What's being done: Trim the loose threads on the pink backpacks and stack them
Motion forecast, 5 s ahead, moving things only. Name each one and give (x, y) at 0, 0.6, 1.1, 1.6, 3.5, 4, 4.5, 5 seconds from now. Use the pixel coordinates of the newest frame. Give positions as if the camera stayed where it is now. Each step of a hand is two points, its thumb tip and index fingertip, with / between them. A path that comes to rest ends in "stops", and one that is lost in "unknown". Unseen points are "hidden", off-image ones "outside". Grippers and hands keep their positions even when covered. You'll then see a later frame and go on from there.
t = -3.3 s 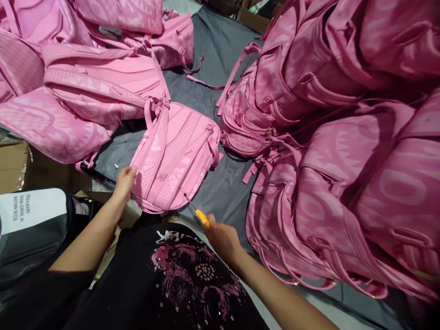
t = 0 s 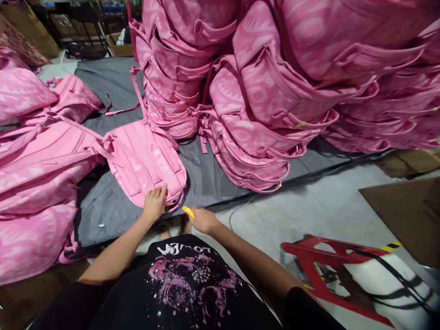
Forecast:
yellow thread trimming tool: (188, 213) (185, 211) (193, 213) hidden (189, 183) stops
pink patterned backpack: (146, 165) (147, 163) (146, 161) (150, 163) (163, 170) (141, 165) (106, 162) (103, 154)
left hand: (165, 200)/(165, 185) (161, 201)/(165, 185) (164, 217)/(163, 202) (174, 217)/(175, 202) (159, 165)/(162, 165) (153, 162)/(158, 166) (143, 167)/(141, 174) (148, 163)/(144, 172)

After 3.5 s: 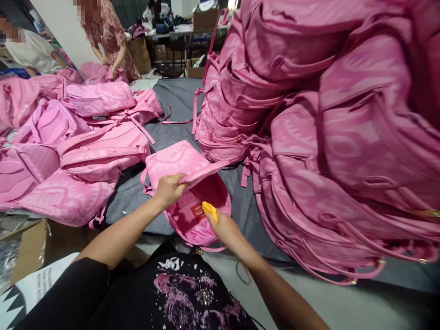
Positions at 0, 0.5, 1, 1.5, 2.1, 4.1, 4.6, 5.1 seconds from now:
yellow thread trimming tool: (210, 212) (209, 212) (209, 212) (209, 213) (188, 215) hidden hidden (185, 163)
pink patterned backpack: (187, 191) (166, 177) (136, 161) (136, 153) (141, 142) hidden (154, 161) (154, 161)
pink patterned backpack: (104, 151) (104, 151) (104, 151) (104, 151) (104, 151) (104, 151) (93, 146) (114, 139)
left hand: (185, 184)/(189, 184) (182, 180)/(185, 184) (171, 180)/(168, 185) (177, 179)/(171, 184) (177, 171)/(168, 173) unknown

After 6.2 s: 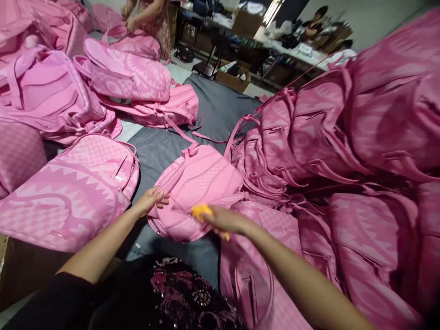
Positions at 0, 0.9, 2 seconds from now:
yellow thread trimming tool: (203, 214) (265, 207) (200, 242)
left hand: (165, 192)/(166, 189) (199, 232)/(201, 213) (168, 201)/(169, 203)
right hand: (205, 200)/(213, 203) (251, 221)/(256, 227) (203, 255)/(207, 245)

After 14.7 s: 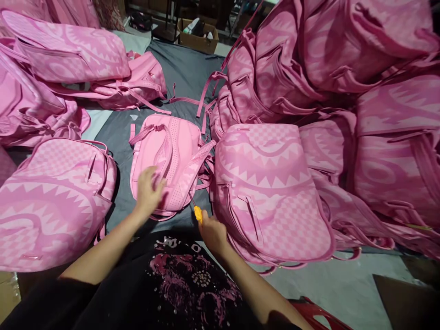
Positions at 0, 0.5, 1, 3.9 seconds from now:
pink patterned backpack: (168, 165) hidden hidden (177, 171)

